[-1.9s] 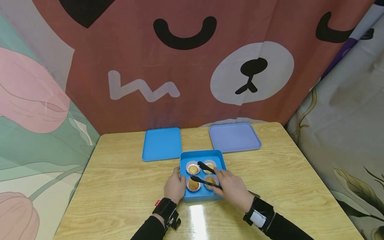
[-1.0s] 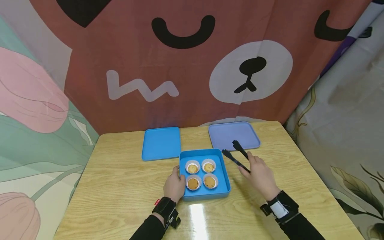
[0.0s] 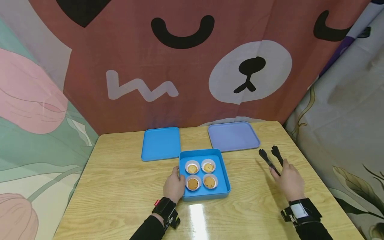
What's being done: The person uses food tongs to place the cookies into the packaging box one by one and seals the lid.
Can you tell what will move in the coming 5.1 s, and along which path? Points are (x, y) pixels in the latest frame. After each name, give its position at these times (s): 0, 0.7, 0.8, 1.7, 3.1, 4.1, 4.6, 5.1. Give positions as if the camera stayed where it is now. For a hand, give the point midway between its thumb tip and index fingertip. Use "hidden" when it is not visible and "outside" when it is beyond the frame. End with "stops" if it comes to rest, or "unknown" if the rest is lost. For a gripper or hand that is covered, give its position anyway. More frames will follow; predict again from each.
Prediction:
black-tipped metal food tongs: (283, 175) (288, 183) stops
left hand: (182, 170) (182, 171) (182, 171) (182, 170) (180, 168) (166, 158) stops
right hand: (280, 166) (284, 175) (284, 175) (284, 177) (260, 165) (227, 175) stops

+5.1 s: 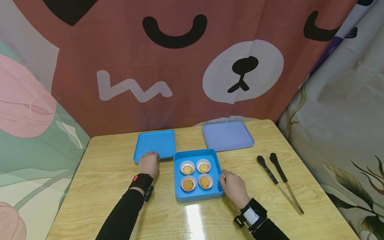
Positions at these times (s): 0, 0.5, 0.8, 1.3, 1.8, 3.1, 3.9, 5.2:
blue square box lid: (155, 145) (153, 143) (151, 143) (158, 135) (180, 137) (196, 158) (199, 171) (199, 172)
left hand: (160, 159) (160, 146) (156, 141) (156, 134) (166, 135) (174, 152) (177, 165) (177, 167)
right hand: (223, 174) (223, 174) (223, 175) (223, 170) (219, 161) (222, 156) (221, 166) (221, 167)

